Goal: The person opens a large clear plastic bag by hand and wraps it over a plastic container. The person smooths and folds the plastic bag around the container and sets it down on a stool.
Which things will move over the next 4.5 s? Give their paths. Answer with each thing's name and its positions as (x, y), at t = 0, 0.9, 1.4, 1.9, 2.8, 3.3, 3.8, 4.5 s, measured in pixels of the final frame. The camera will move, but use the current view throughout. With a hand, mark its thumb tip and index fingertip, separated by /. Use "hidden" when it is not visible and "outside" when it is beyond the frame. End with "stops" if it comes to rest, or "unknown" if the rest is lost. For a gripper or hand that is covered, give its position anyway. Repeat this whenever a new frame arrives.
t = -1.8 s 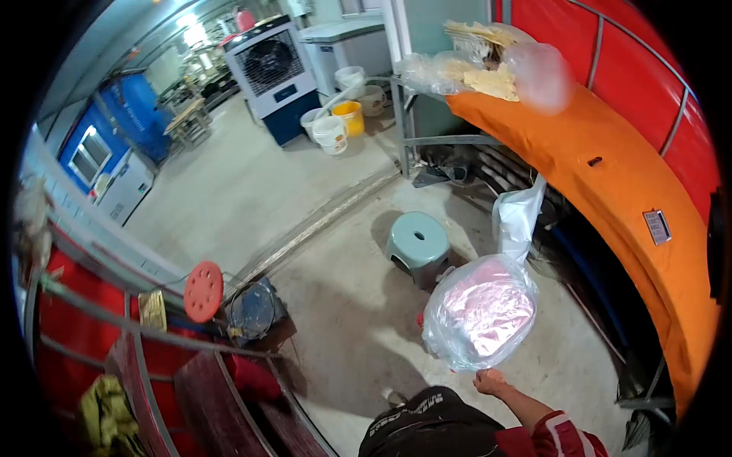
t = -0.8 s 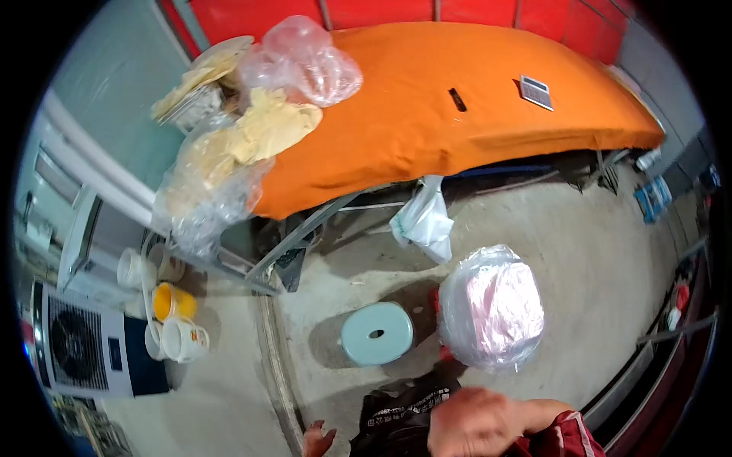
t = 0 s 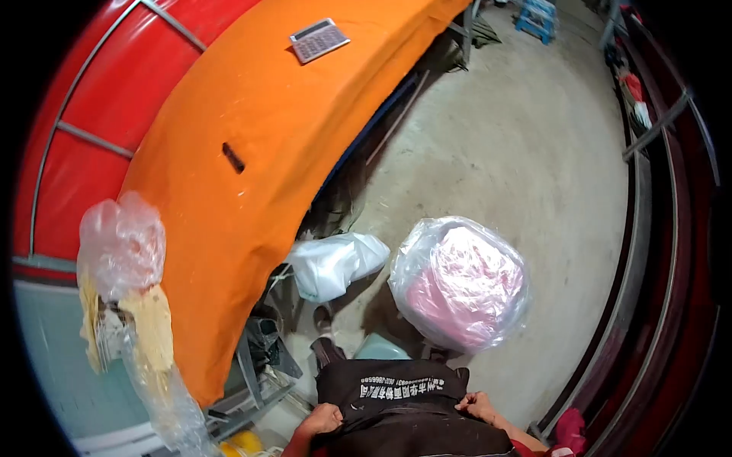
large clear plastic bag: hidden hidden hidden (325, 286) (321, 305) (345, 363) (424, 388) (420, 382)
left hand: (337, 422)/(336, 421) (345, 316)/(347, 307) (355, 306)/(354, 298) (319, 304)/(303, 293) (316, 325)/(305, 314) (319, 342)/(316, 338) (409, 352)/(406, 356) (402, 361)/(403, 365)
right hand: (455, 408)/(464, 409) (465, 378)/(475, 378) (473, 377)/(483, 373) (331, 307)/(336, 301) (320, 313)/(322, 314) (394, 398)/(394, 394) (492, 424)/(491, 427) (455, 378)/(463, 369)

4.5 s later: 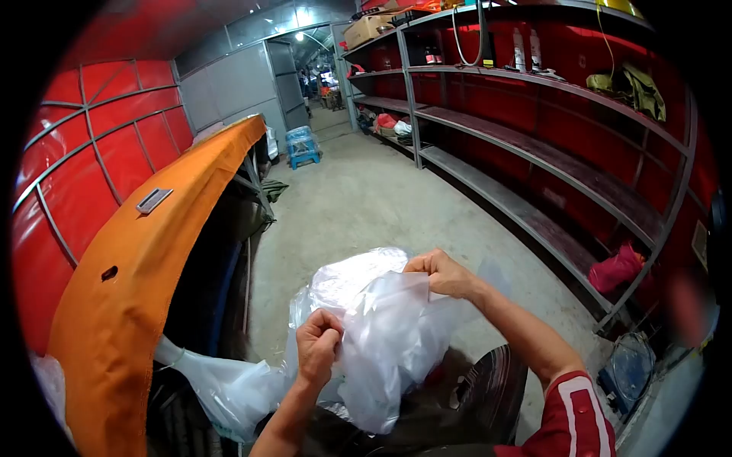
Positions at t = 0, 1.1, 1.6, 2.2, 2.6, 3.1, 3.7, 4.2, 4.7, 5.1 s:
large clear plastic bag: (389, 343) (402, 355) (348, 368) (347, 363) (349, 343) (368, 326) (372, 302) (360, 298) (357, 255) (336, 253)
left hand: (335, 333)/(337, 329) (349, 371)/(340, 352) (273, 355)/(277, 344) (275, 371)/(282, 358) (283, 345)/(280, 306) (319, 322)/(320, 319) (355, 405)/(365, 374) (312, 421)/(308, 390) (373, 419)/(352, 369) (198, 265)/(169, 217)
right hand: (409, 293)/(404, 282) (395, 293)/(394, 291) (371, 327)/(360, 311) (348, 304)/(347, 310) (352, 284)/(358, 288) (367, 260)/(357, 268) (392, 165)/(398, 167) (430, 162)/(430, 159) (347, 123)/(357, 119) (451, 131)/(446, 120)

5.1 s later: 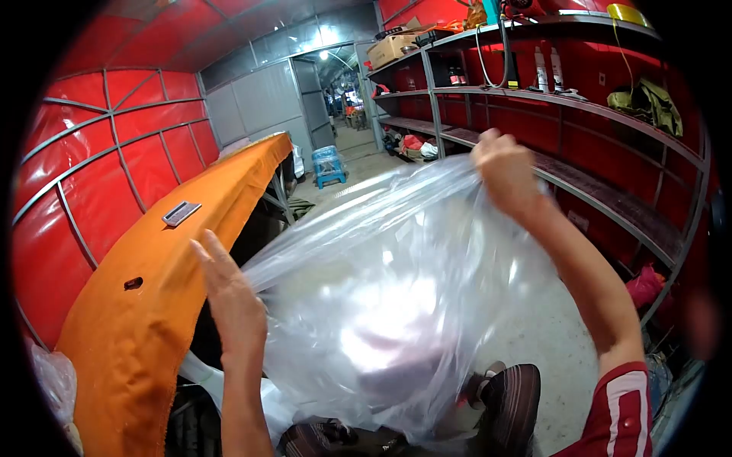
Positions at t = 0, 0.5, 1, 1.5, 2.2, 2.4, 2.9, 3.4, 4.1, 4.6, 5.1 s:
large clear plastic bag: (383, 286) (376, 305) (388, 313) (387, 274) (410, 320) (359, 358) (374, 332) (377, 359) (375, 324) (404, 344) (400, 328)
left hand: (236, 289)/(207, 238) (271, 327)/(258, 292) (250, 308)/(250, 298) (310, 338)/(293, 311) (337, 392)/(329, 370) (263, 322)/(250, 306) (248, 335)/(248, 334) (282, 351)/(265, 336) (253, 331)/(265, 317) (312, 342)/(304, 342) (336, 301)/(320, 320)
right hand: (492, 164)/(488, 153) (466, 346)/(462, 338) (469, 398)/(465, 393) (493, 303)/(490, 305) (492, 316)/(489, 308) (441, 407)/(436, 407) (504, 294)/(501, 292) (484, 325)/(477, 314) (509, 282)/(504, 272) (467, 302)/(481, 285) (424, 272)/(438, 277)

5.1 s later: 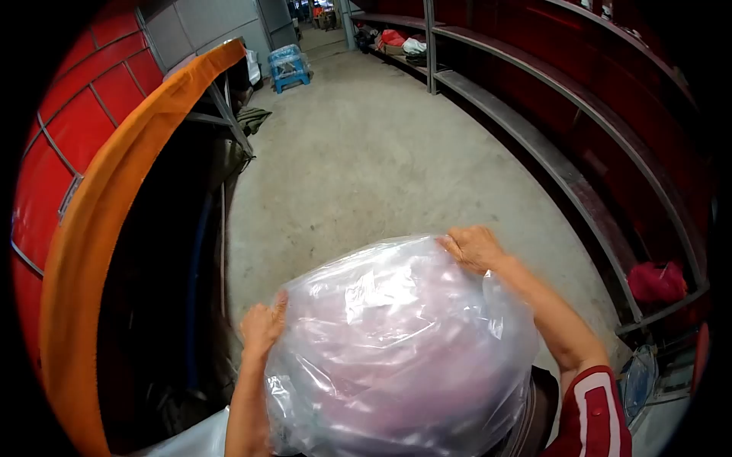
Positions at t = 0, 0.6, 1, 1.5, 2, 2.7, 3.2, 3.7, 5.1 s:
pink plastic container in plastic wrap: (395, 348) (395, 348) (396, 337) (396, 340) (395, 343) (393, 334) stops
large clear plastic bag: (395, 343) (397, 331) (397, 333) (394, 323) (390, 328) (386, 322) (398, 321) (396, 330) (394, 323)
left hand: (285, 297)/(266, 320) (287, 301)/(288, 287) (307, 326)/(300, 287) (310, 387)/(292, 346) (310, 400)/(302, 377) (329, 412)/(329, 392) (323, 410)/(319, 386) (314, 353)/(290, 324) (324, 358)/(295, 330)
right hand: (435, 244)/(456, 247) (471, 252)/(475, 249) (491, 389)/(481, 350) (472, 387)/(475, 370) (461, 385)/(464, 363) (478, 388)/(473, 361) (485, 357)/(482, 333) (471, 304)/(470, 275) (461, 282)/(461, 259)

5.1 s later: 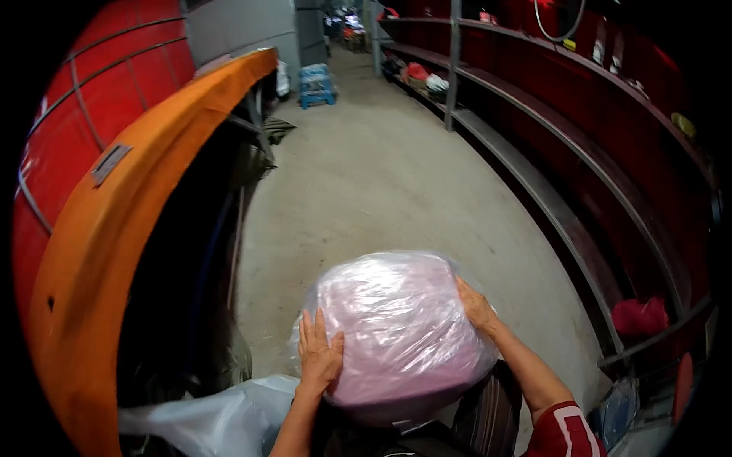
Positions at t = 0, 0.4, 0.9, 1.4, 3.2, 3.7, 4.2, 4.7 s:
large clear plastic bag: hidden hidden (207, 441) outside (471, 435) (481, 439) (492, 442) outside
left hand: (340, 342)/(319, 316) outside outside outside outside unknown

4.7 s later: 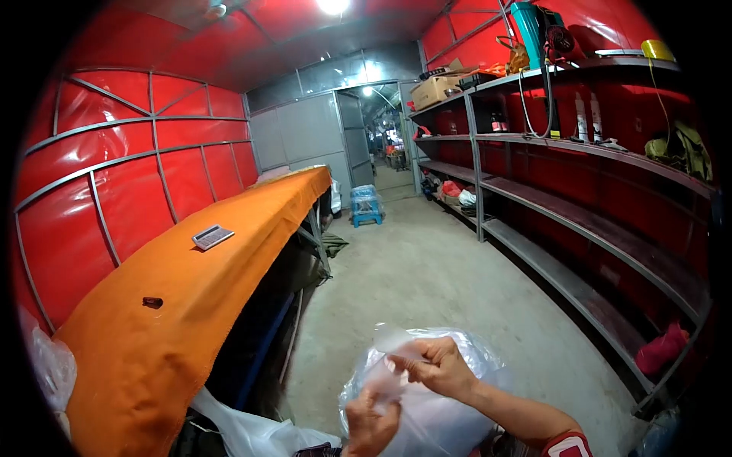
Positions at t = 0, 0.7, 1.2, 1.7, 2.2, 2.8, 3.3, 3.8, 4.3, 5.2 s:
large clear plastic bag: (423, 406) (368, 412) (351, 427) (359, 427) (389, 366) (389, 358) (385, 367) (405, 357) (423, 324) (376, 392)
left hand: (397, 398)/(397, 387) (315, 390)/(301, 371) (312, 398)/(314, 392) (266, 412)/(291, 417) (335, 435)/(335, 415) (296, 447)/(294, 415) (299, 442)/(294, 412) (386, 447)/(376, 400) (277, 352)/(263, 310) (264, 348)/(263, 353)
right hand: (395, 359)/(398, 367) (331, 349)/(344, 353) (340, 376)/(345, 366) (393, 387)/(404, 377) (468, 240)/(465, 240) (489, 227)/(487, 228) (488, 243)/(486, 246) (428, 218)/(434, 213) (548, 239)/(540, 228) (473, 385)/(472, 367)

